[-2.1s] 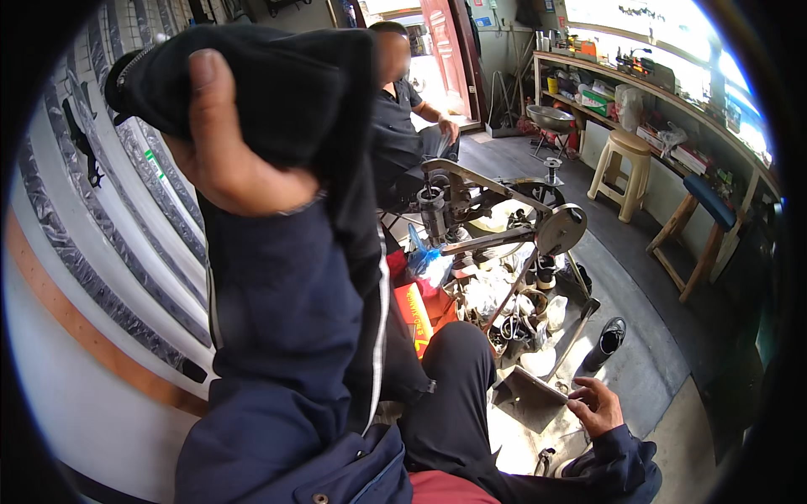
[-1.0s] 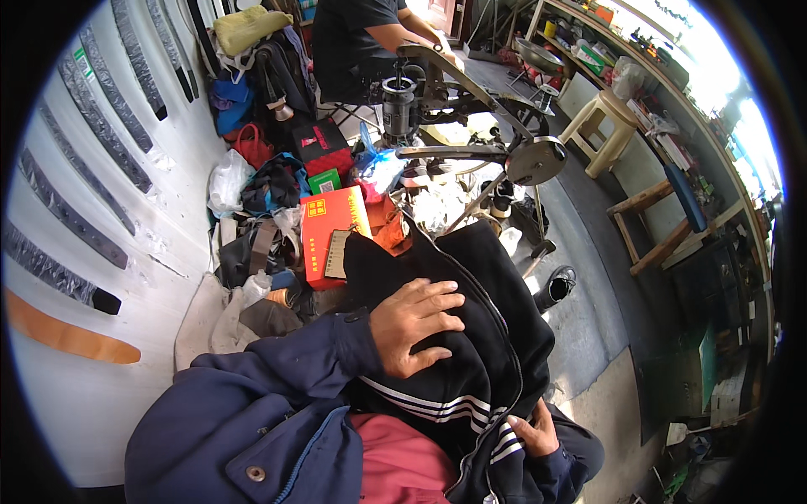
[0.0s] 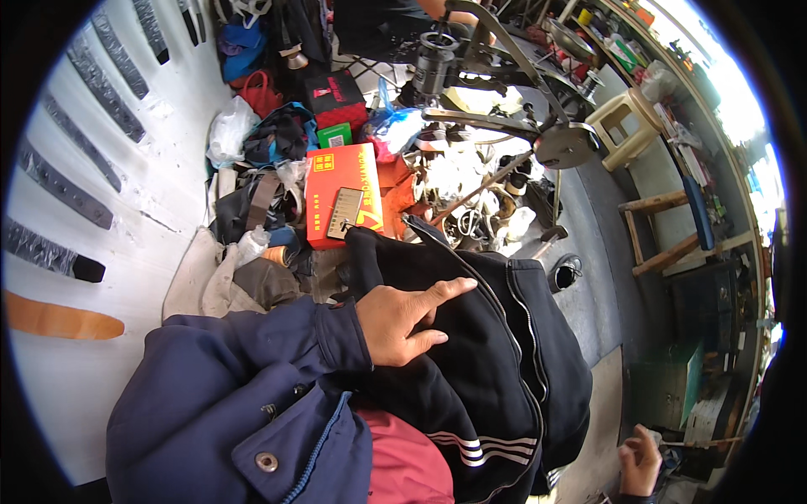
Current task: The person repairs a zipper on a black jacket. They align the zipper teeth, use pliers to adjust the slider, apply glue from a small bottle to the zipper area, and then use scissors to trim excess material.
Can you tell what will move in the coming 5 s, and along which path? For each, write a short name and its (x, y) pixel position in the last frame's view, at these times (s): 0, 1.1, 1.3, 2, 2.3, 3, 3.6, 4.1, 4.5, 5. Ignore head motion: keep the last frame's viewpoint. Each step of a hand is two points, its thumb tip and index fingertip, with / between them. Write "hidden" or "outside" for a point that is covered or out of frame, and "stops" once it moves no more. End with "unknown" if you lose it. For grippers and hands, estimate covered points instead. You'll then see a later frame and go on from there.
black jacket with white stripes: (473, 359) (482, 344) (482, 346) (521, 364) (518, 363) (499, 357) (509, 366) stops
left hand: (439, 340)/(471, 279) (479, 260)/(471, 239) (495, 226)/(493, 231) (561, 316)/(571, 310) (561, 310)/(569, 305) (563, 319)/(567, 307) (562, 317)/(566, 313) (560, 315)/(560, 301) (563, 326)/(561, 309) (559, 308)/(565, 300)
right hand: (626, 453)/(637, 428) (580, 304)/(570, 311) (578, 309)/(566, 318) (566, 324)/(566, 320) (565, 323)/(565, 320) (572, 323)/(569, 322) (570, 322)/(566, 321) (565, 324)/(562, 325) stops

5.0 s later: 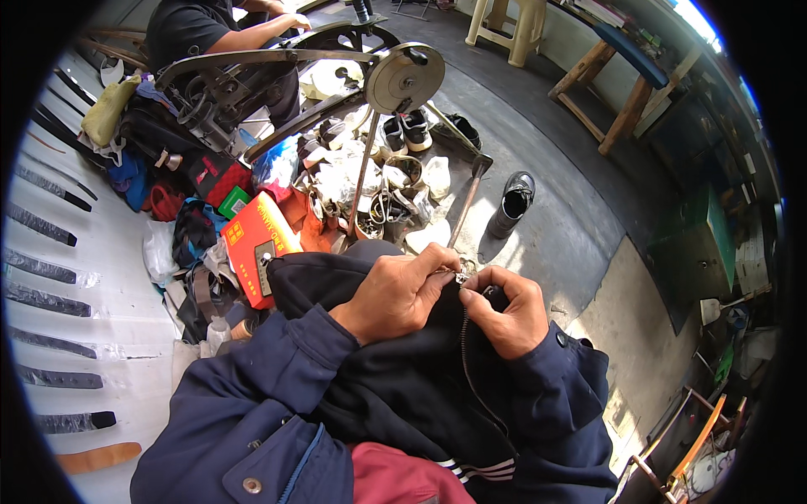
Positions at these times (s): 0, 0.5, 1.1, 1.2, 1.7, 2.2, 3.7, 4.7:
left hand: (450, 277)/(453, 265) (441, 283)/(444, 275) (436, 284)/(442, 275) (440, 284)/(444, 276) (457, 302)/(457, 289) (448, 304)/(446, 297) (454, 285)/(449, 296) (439, 282)/(458, 272)
right hand: (467, 296)/(469, 294) (459, 297)/(461, 293) (475, 300)/(472, 286) (476, 305)/(468, 289) (470, 311)/(464, 299) (458, 317)/(458, 305) (462, 312)/(457, 304) (448, 302)/(450, 305)

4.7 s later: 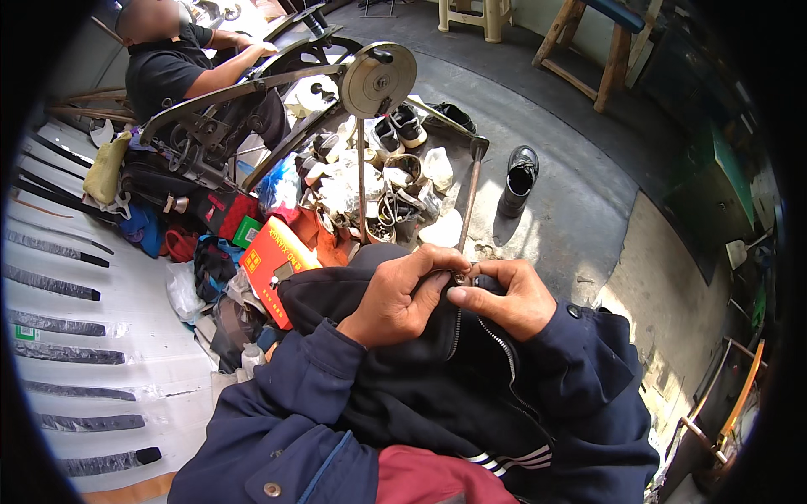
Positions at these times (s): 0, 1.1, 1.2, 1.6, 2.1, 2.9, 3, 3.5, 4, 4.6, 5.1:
black jacket with white stripes: (429, 384) (426, 384) (426, 384) (427, 384) (426, 385) (430, 385) (430, 386) (430, 385) (437, 386) (444, 401) (445, 397)
left hand: (444, 275)/(461, 261) (453, 278)/(456, 268) (453, 275)/(456, 265) (450, 278)/(455, 267) (447, 276)/(448, 265) (456, 285)/(457, 277) (457, 288)/(458, 279) (461, 297)/(462, 289) (460, 295)/(454, 283) (482, 352)/(477, 344) (480, 347)/(472, 338)
right hand: (455, 293)/(461, 296) (459, 295)/(468, 295) (461, 295)/(471, 297) (460, 298)/(468, 294) (493, 282)/(479, 293) (482, 293)/(474, 273) (483, 295)/(475, 274) (481, 286)/(476, 270) (483, 280)/(476, 288) (502, 271)/(486, 275) (503, 283)/(486, 280)

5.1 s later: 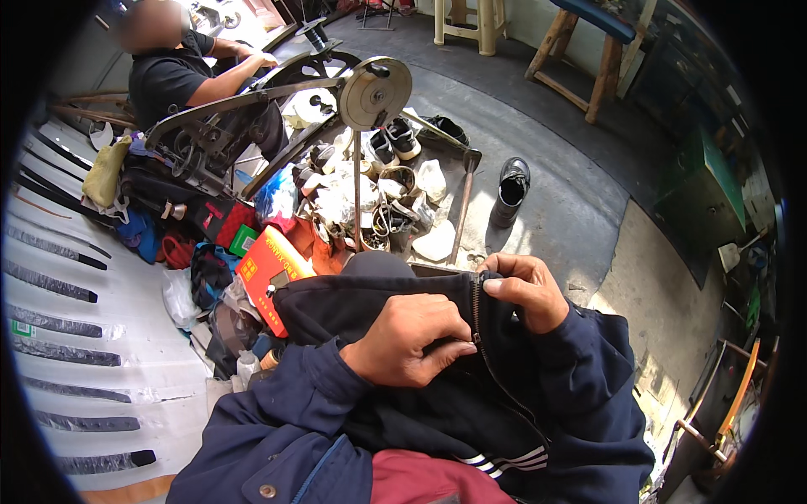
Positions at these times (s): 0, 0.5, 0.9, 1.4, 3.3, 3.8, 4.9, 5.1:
black jacket with white stripes: (439, 397) (434, 388) (434, 386) (433, 387) (446, 396) (457, 384) (440, 411) (439, 399)
left hand: (471, 348)/(464, 339) (459, 289)/(455, 260) (457, 299)/(460, 285) (449, 298)/(458, 292) (457, 334)/(467, 320) (447, 332)/(455, 325) (360, 316)/(404, 286) (358, 312)/(397, 279)
right hand: (493, 286)/(476, 285) (486, 289)/(477, 282) (475, 289)/(468, 282) (476, 287)/(466, 282) (476, 275)/(469, 267) (454, 282)/(452, 271) (534, 387)/(534, 388) (518, 390)/(519, 391)

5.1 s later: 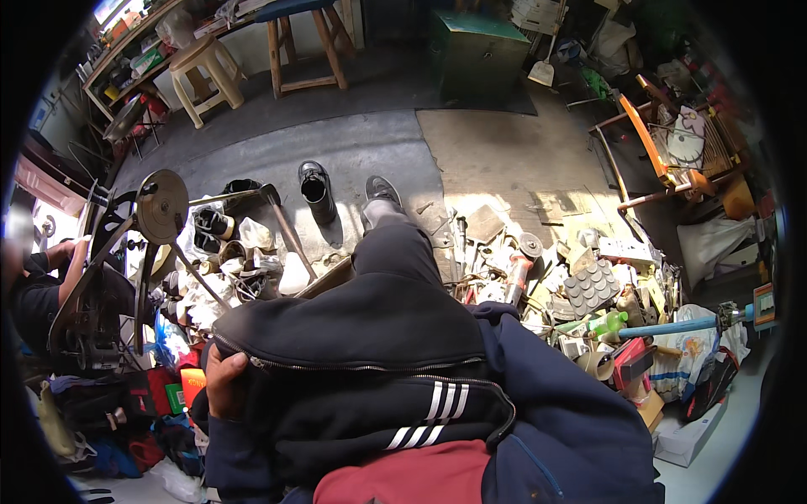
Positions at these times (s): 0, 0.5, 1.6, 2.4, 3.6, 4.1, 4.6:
black jacket with white stripes: (359, 372) (363, 360) (353, 358) (366, 349) (291, 375) (289, 348) (304, 341)
metal pincer pliers: hidden hidden hidden (460, 239) (299, 307) (302, 305) (314, 292)
left hand: (238, 358)/(250, 316) (243, 328)/(255, 298) (247, 315)/(259, 295) (255, 314)/(270, 290) (217, 301)/(228, 298) (226, 280)/(236, 274) (257, 274)/(261, 269)
right hand: (459, 316)/(463, 316) (433, 330)/(434, 330) (409, 312)/(412, 303) (458, 238)/(447, 234) (334, 328)/(298, 326) (333, 321)/(292, 316) (344, 321)/(301, 310)

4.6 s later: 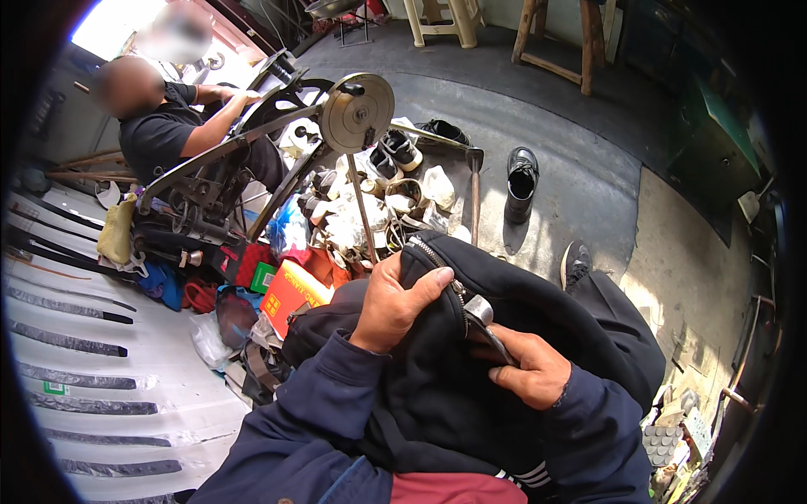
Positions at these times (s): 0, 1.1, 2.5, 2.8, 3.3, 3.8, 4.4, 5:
metal pincer pliers: (488, 328) (472, 328) (483, 338) (482, 341) (469, 328) (479, 334) (482, 328) (481, 328)
left hand: (446, 272)/(451, 267) (445, 278)/(458, 271) (456, 291)/(455, 298) (457, 292)/(455, 299) (445, 282)/(455, 276) (437, 286)/(456, 267) (441, 288)/(457, 280) (441, 288)/(456, 277)
right hand: (496, 376)/(463, 335) (493, 367)/(470, 341) (484, 363)/(471, 350) (481, 363)/(470, 350) (480, 356)/(462, 329) (493, 377)/(459, 337) (495, 371)/(471, 331) (501, 367)/(475, 338)

